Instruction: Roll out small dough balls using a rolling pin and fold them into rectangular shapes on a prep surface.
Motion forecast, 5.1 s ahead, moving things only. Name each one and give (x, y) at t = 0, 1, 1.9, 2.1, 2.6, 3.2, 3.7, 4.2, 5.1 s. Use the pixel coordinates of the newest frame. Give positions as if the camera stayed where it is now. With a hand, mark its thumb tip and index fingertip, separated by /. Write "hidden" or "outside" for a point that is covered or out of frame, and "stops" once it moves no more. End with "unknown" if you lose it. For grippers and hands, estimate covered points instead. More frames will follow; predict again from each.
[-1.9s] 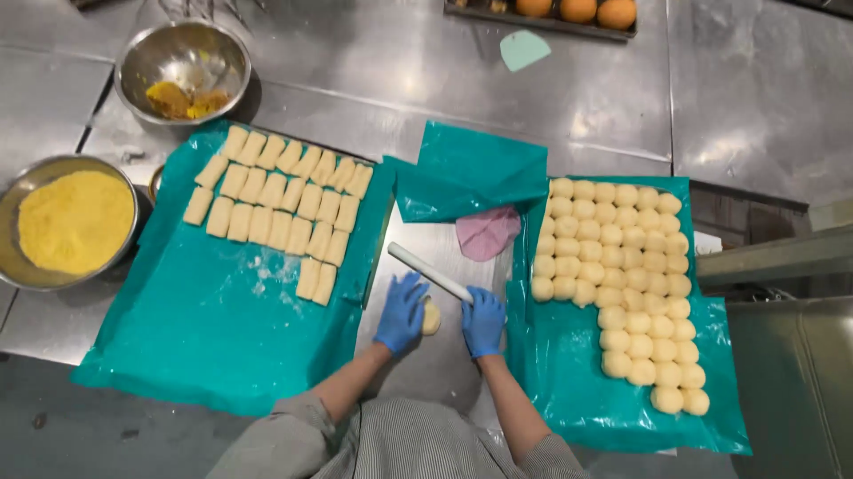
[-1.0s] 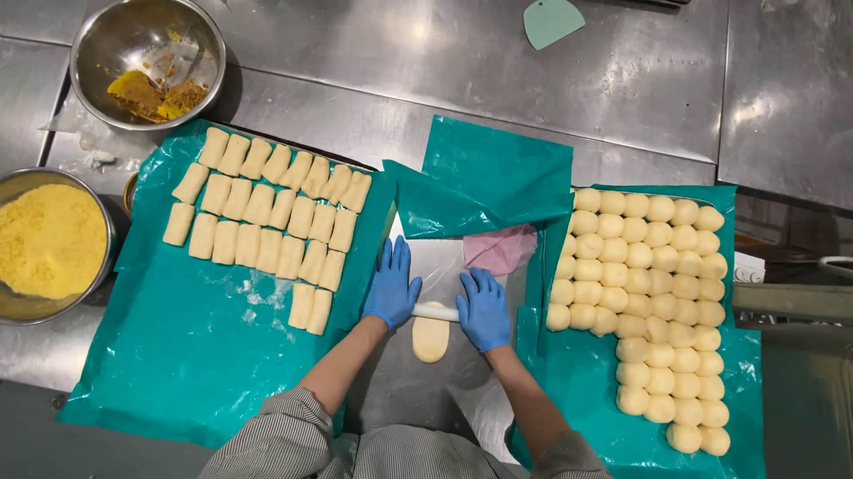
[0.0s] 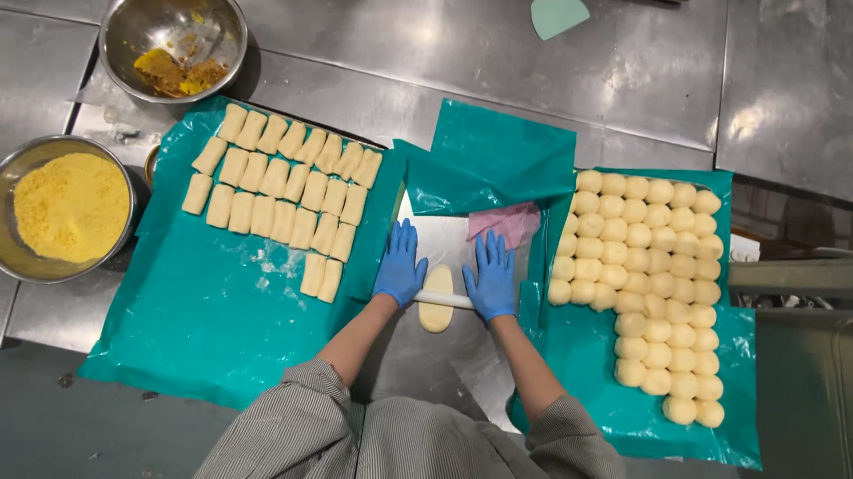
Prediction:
white rolling pin: (444, 299) (439, 305) (452, 243) stops
pale dough piece: (436, 298) (430, 326) (429, 323) (430, 325) (430, 338) (430, 333) (434, 315) (434, 323) (401, 370)
left hand: (427, 260)/(411, 228) (415, 311)/(413, 280) (433, 294)/(435, 271) (431, 308)/(434, 280) (419, 350)/(415, 315) (428, 365)/(417, 323) (428, 319)/(416, 285) (431, 336)/(430, 305) (407, 347)/(415, 338)
right hand: (464, 270)/(480, 240) (453, 311)/(473, 282) (438, 291)/(440, 268) (435, 302)/(443, 275) (444, 350)/(447, 325) (429, 358)/(446, 324) (438, 317)/(460, 291) (437, 332)/(447, 304) (412, 372)/(405, 361)

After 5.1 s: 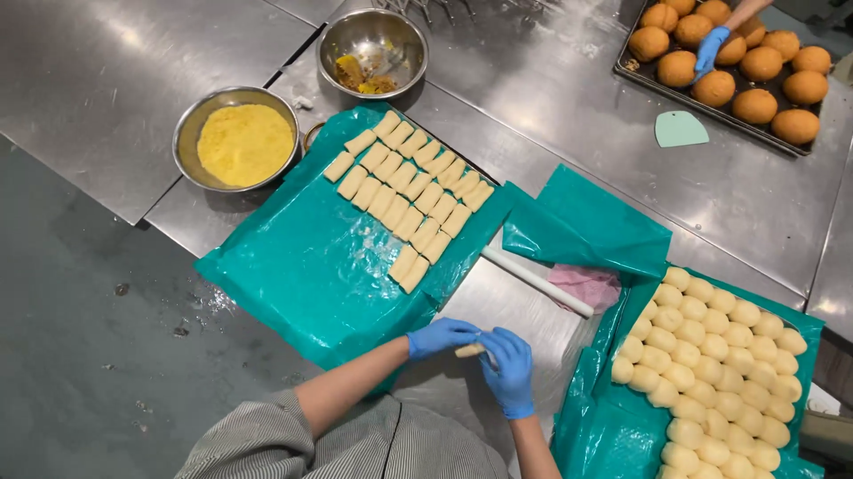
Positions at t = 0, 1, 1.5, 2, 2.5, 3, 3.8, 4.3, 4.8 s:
white rolling pin: (537, 282) (537, 282) (537, 282) (537, 282) (537, 282) (533, 282) (515, 313) (505, 345) (516, 293)
pale dough piece: (469, 350) (396, 234) (400, 235) (386, 251) stops
pale dough piece: (677, 456) (677, 456) (677, 456) (665, 450) (511, 344) (504, 353) (502, 346) (505, 337) (508, 318)
left hand: (474, 338)/(481, 335) (396, 233)/(390, 224) (408, 238)/(392, 227) (485, 350)/(491, 345) (505, 328)/(510, 321) (509, 342)/(503, 342) (501, 319)/(511, 302) (485, 332)/(491, 303) (523, 253)/(525, 221)
right hand: (482, 353)/(484, 338) (504, 356)/(505, 342) (617, 417)/(626, 409) (687, 453)/(667, 433) (511, 349)/(539, 338) (544, 309)/(560, 288) (527, 340)/(534, 326) (518, 361)/(537, 339) (527, 316)/(528, 298)

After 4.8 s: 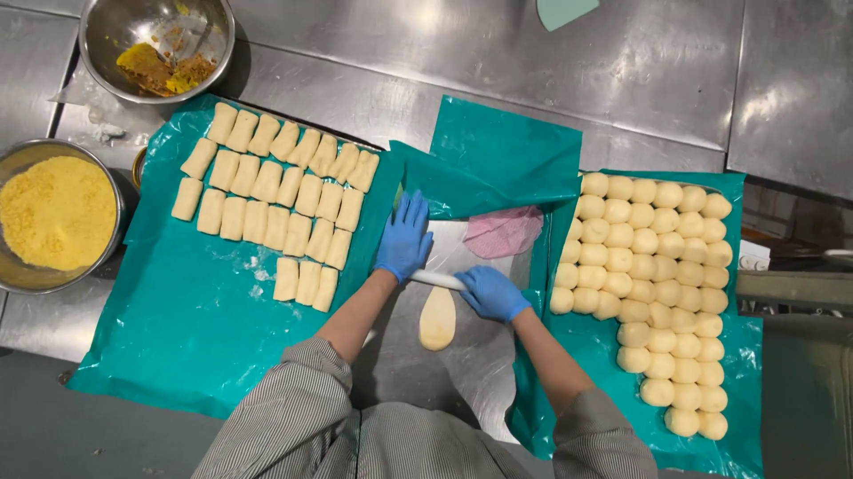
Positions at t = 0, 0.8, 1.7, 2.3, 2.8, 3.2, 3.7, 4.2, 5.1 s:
white rolling pin: (441, 279) (447, 345) (523, 353) (525, 340) stops
pale dough piece: (437, 317) (442, 331) (453, 371) (447, 373) (447, 368) (441, 385) (445, 363) (445, 375) (443, 361)
left hand: (432, 237)/(421, 202) (426, 333)/(410, 298) (458, 333)/(456, 302) (459, 341)/(459, 309) (447, 337)/(450, 311) (440, 347)/(447, 330) (440, 323)/(444, 317) (443, 399)/(439, 352) (439, 352)/(423, 314)
right hand: (460, 297)/(456, 277) (467, 344)/(486, 312) (522, 399)/(545, 385) (472, 356)/(475, 357) (472, 334)/(472, 320) (455, 350)/(454, 336) (455, 334)/(455, 326) (442, 393)/(457, 355) (449, 351)/(476, 324)

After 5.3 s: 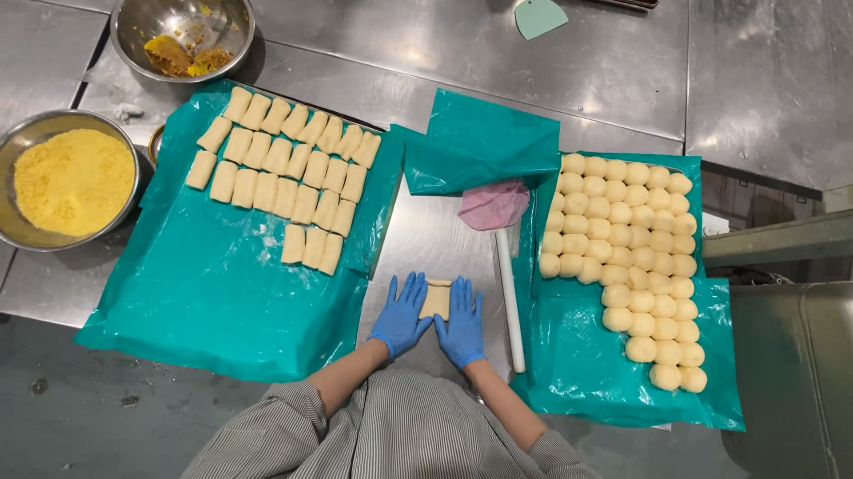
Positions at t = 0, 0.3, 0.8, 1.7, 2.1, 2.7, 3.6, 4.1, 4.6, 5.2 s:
pale dough piece: (436, 299) (433, 303) (435, 313) (422, 332) (395, 306) (265, 258) (287, 264) stops
pale dough piece: (549, 266) (549, 266) (549, 266) (549, 266) (549, 266) (549, 266) (549, 266) (540, 281) (441, 313) hidden
left hand: (433, 320)/(423, 281) (431, 305)/(425, 273) (431, 314)/(428, 283) (424, 322)/(431, 313) (395, 297)/(398, 285) (265, 253)/(262, 249) (351, 255)/(341, 229) (444, 302)/(448, 286) (434, 309)/(426, 302) (454, 324)/(459, 304)
right hand: (434, 315)/(456, 282) (438, 306)/(445, 279) (441, 314)/(447, 288) (438, 339)/(432, 328) (401, 310)/(414, 283) (485, 232)/(530, 206) (564, 290)/(558, 284) (525, 280)/(539, 287) (446, 322)/(452, 301) (505, 323)/(517, 307)

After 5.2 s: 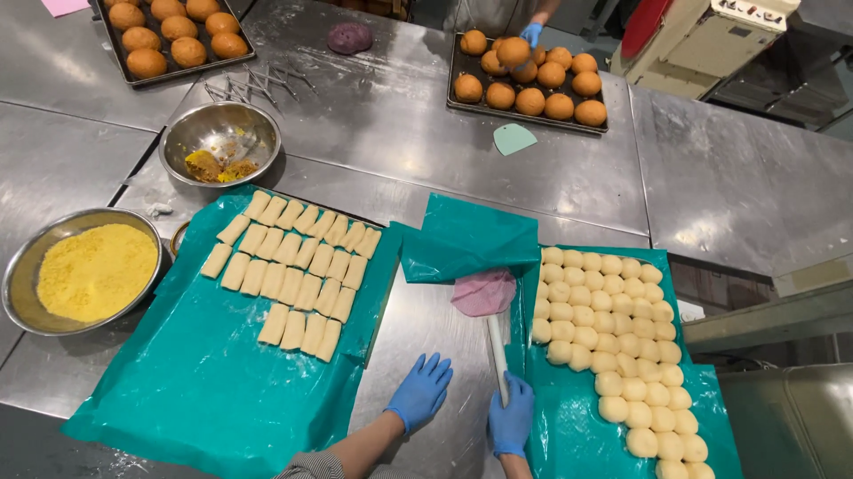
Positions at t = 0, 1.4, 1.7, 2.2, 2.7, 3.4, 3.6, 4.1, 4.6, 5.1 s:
white rolling pin: (503, 379) (505, 372) (505, 372) (502, 384) (496, 384) (459, 337) (432, 399) (422, 384) (423, 324) (425, 346)
pale dough piece: hidden hidden hidden hidden hidden (427, 397) (429, 405) (422, 377) (418, 345) (419, 348)
left hand: (444, 393)/(449, 371) (443, 391)/(447, 364) (445, 390)/(449, 363) (442, 396)/(444, 369) (443, 407)/(443, 368) (429, 407)/(421, 368) (419, 408)/(425, 379) (408, 391)/(406, 360) (411, 291)/(402, 261) (407, 294)/(404, 267)
right hand: (496, 392)/(508, 374) (454, 384)/(459, 387) (456, 381)/(460, 385) (492, 346)/(495, 329) (486, 419)/(500, 402) (477, 371)/(486, 352) (453, 416)/(452, 399) (442, 396)/(452, 367) (436, 326)/(440, 299) (452, 321)/(456, 310)

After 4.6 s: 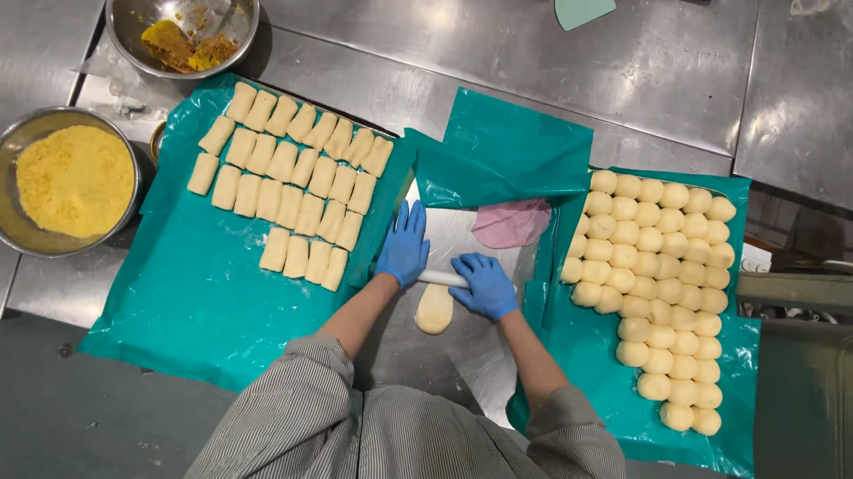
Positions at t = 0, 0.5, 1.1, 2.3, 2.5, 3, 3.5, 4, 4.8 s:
white rolling pin: (441, 278) (442, 304) (445, 369) (448, 299) (450, 317) (429, 383) (515, 347) (529, 357) (529, 357)
pale dough piece: (435, 306) (436, 310) (448, 333) (436, 341) (438, 325) (439, 337) (443, 346) (447, 352) (438, 353)
left hand: (429, 243)/(421, 207) (425, 250)/(422, 219) (422, 365)/(416, 333) (437, 274)/(431, 239) (429, 298)/(426, 264) (401, 389)/(398, 352) (455, 314)/(456, 286) (457, 326)/(463, 301) (434, 388)/(430, 331)
right hand: (455, 283)/(462, 253) (472, 281)/(478, 267) (460, 376)/(479, 351) (462, 316)/(465, 299) (476, 303)/(481, 290) (444, 395)/(455, 366) (509, 370)/(525, 360) (460, 322)/(468, 297) (430, 380)/(452, 338)

